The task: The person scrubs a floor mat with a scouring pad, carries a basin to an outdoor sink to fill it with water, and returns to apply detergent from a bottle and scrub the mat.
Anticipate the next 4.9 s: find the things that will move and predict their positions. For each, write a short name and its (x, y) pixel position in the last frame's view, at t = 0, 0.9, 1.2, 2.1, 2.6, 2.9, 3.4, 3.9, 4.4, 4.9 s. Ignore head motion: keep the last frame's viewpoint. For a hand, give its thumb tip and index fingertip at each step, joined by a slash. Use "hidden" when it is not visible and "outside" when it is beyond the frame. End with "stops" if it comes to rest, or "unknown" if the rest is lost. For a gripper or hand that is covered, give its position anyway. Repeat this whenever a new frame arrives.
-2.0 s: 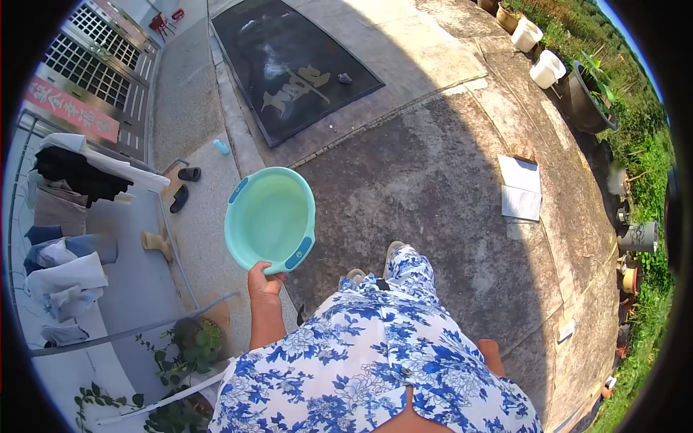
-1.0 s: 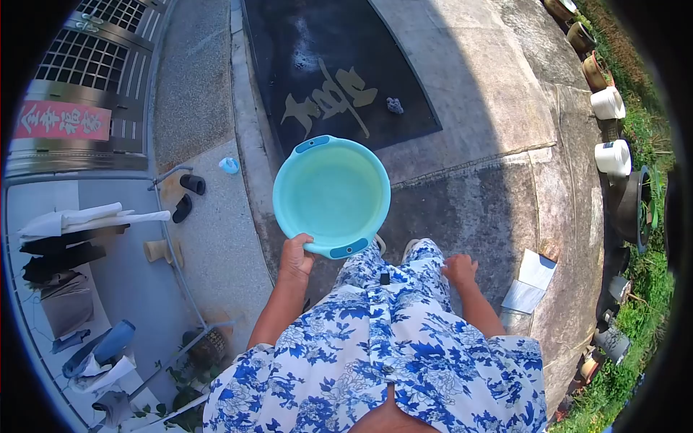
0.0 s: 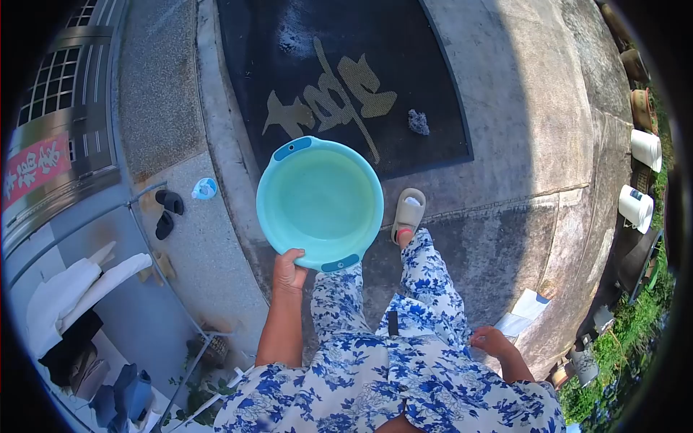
turquoise plastic basin: (319, 204) (351, 139) (357, 135) (375, 121) (351, 128) stops
steel wool scouring pad: (418, 122) (418, 122) (413, 118) (424, 148) (436, 120) (435, 113) (417, 124) (431, 94) (414, 143) hidden
left hand: (302, 252)/(297, 232) (333, 162)/(332, 154) (335, 152)/(334, 143) (349, 137)/(345, 127) (331, 155)/(328, 147) (336, 157)/(332, 150) (340, 153)/(335, 147) (295, 174)/(288, 174) (221, 201)/(214, 215) (195, 196)/(188, 203)
right hand: (473, 341)/(474, 337) (410, 142)/(420, 125) (413, 128)/(415, 112) (424, 153)/(421, 145) (437, 129)/(437, 120) (439, 115)/(439, 110) (419, 126)/(418, 120) (431, 100)/(432, 93) (414, 149)/(415, 138) (411, 152)/(413, 142)

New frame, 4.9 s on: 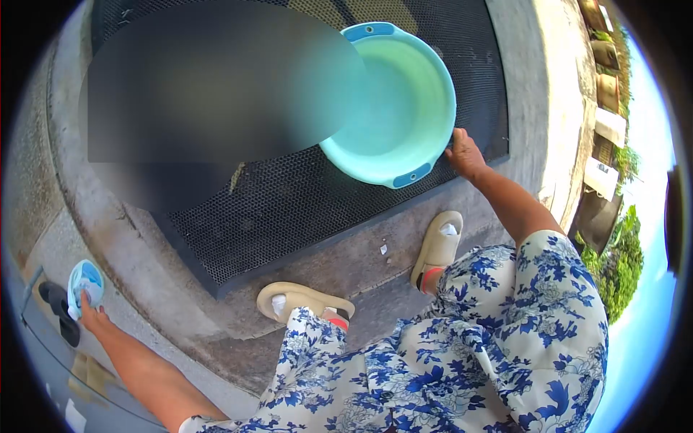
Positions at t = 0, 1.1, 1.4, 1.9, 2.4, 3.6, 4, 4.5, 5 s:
light blue detergent bottle: (86, 288) (471, 165) (497, 159) (495, 153) (483, 171) (492, 155) (496, 146) (495, 137) (495, 133)
white bottle cap: (75, 312) (518, 168) (546, 158) (542, 148) (560, 177) (542, 150) (507, 161) (492, 163) (490, 164)
left hand: (81, 290)/(79, 299) (481, 193)/(471, 141) (513, 184)/(514, 137) (504, 181)/(501, 143) (482, 192)/(487, 157) (495, 179)/(496, 148) (497, 167)/(502, 139) (495, 156)/(504, 133) (497, 150)/(504, 126)
right hand: (446, 150)/(451, 134) (478, 158)/(497, 127) (496, 188)/(498, 142) (532, 171)/(529, 134) (527, 176)/(529, 159) (525, 149)/(524, 136) (489, 158)/(482, 151) (474, 162)/(465, 155) (472, 161)/(462, 158)

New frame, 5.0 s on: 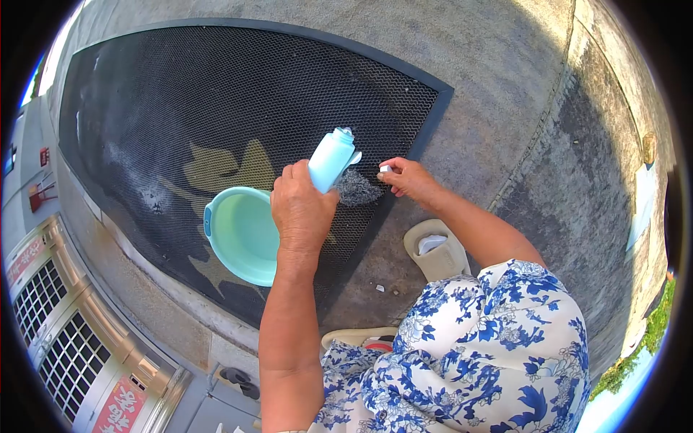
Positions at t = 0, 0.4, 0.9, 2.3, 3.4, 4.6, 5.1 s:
light blue detergent bottle: (332, 160) (324, 160) (306, 174) (288, 263) (259, 373) (274, 384) (254, 371)
white bottle cap: (384, 169) (385, 168) (386, 165) (255, 289) (237, 409) (270, 397) (243, 390)
left hand: (329, 193)/(309, 167) (324, 194)/(301, 170) (322, 197)/(297, 171) (330, 254)/(296, 226) (286, 352)/(261, 348) (278, 378)/(283, 384) (269, 364)/(263, 362)
right hand: (377, 176)/(381, 169) (377, 174)/(382, 170) (378, 172)/(381, 168) (321, 247)/(294, 207) (271, 373)/(242, 364) (333, 273)/(323, 266) (256, 369)/(245, 366)

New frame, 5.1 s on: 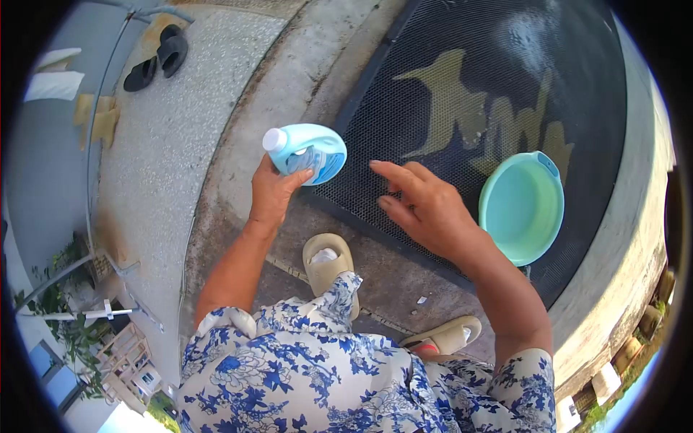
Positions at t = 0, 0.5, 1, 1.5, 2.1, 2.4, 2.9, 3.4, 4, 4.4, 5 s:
turquoise plastic basin: (522, 209) (522, 209) (522, 209) (522, 209) (522, 209) (522, 209) (518, 209) (520, 210) (521, 211) (525, 214) (574, 279)
steel wool scouring pad: (527, 271) (527, 271) (527, 271) (527, 271) (527, 271) (528, 278) (569, 269) (558, 288) (559, 303) (550, 304) (554, 282)
light blue detergent bottle: (309, 153) (379, 201) (359, 182) (204, 144) (189, 147) (193, 151) stops
white bottle cap: (274, 140) (227, 142) (197, 145) (177, 148) (169, 152) (175, 155) stops
left hand: (309, 172)/(292, 147) (364, 213)/(357, 189) (345, 202)/(334, 177) (210, 148)/(197, 149) (206, 145)/(199, 149) (418, 177)/(389, 148) (480, 200)/(466, 189) (481, 202)/(467, 193) (481, 203)/(467, 192) (484, 210)/(475, 193) (550, 266)/(554, 247)
right hand: (387, 206)/(383, 170) (368, 223)/(383, 199) (338, 211)/(352, 182) (452, 265)/(454, 246) (505, 309)/(520, 297) (512, 282)/(529, 272) (554, 268)/(564, 265) (545, 286)/(554, 284) (545, 300)/(556, 303) (536, 302)/(549, 303) (541, 280)/(552, 277)

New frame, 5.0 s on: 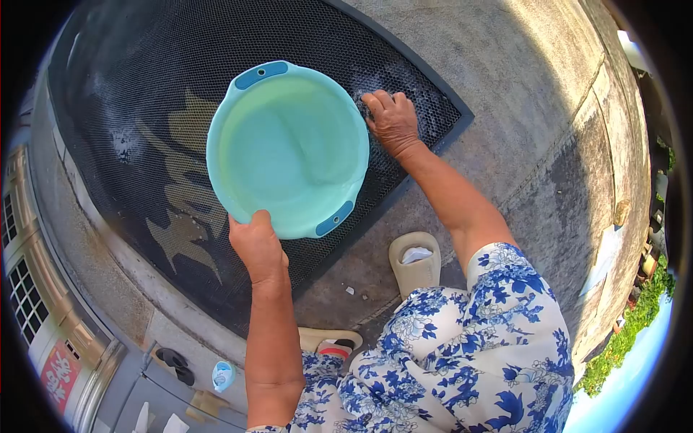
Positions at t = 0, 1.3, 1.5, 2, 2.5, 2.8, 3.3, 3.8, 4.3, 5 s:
turquoise plastic basin: (288, 149) (219, 242) (225, 241) (222, 237) (222, 238) (222, 239) (222, 243) (223, 295) (232, 308) (219, 329)
steel wool scouring pad: (368, 105) (334, 158) (318, 166) (322, 214) (323, 237) (271, 205) (305, 229) (335, 213) (313, 239) (362, 141)
left hand: (264, 211)/(249, 189) (241, 283)/(236, 273) (247, 280)/(243, 271) (246, 275)/(241, 266) (247, 274)/(241, 265) (244, 274)/(239, 266) (240, 279)/(233, 269) (224, 329)/(220, 315) (236, 339)/(227, 326) (227, 370)/(218, 354)
right hand: (371, 119)/(366, 103) (350, 169)/(338, 161) (330, 165)/(319, 164) (334, 216)/(322, 217) (333, 236)/(326, 236) (286, 218)/(280, 218) (319, 239)/(313, 239) (348, 219)/(335, 219) (335, 239)/(322, 244) (368, 151)/(352, 146)

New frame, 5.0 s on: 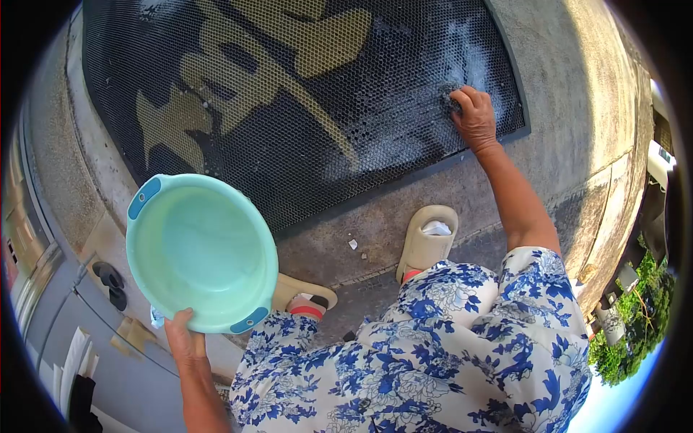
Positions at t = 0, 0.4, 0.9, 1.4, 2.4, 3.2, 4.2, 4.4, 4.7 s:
turquoise plastic basin: (201, 253) (189, 240) (176, 236) (172, 228) (163, 234) (173, 233) (166, 273) (170, 282) (179, 280)
steel wool scouring pad: (454, 99) (304, 184) (313, 148) (446, 121) (490, 73) (373, 139) (309, 197) (237, 195) (259, 196)
left hand: (190, 312)/(179, 286) (182, 299)/(173, 278) (177, 298)/(169, 278) (177, 289)/(174, 269) (175, 294)/(170, 273) (181, 294)/(175, 276) (175, 327)/(171, 312) (184, 331)/(180, 316) (186, 329)/(181, 313)
right hand: (444, 111)/(438, 98) (322, 182)/(314, 183) (327, 164)/(314, 161) (440, 133)/(442, 119) (466, 80)/(472, 65) (376, 151)/(370, 141) (325, 202)/(315, 206) (251, 202)/(243, 204) (269, 203)/(260, 204)

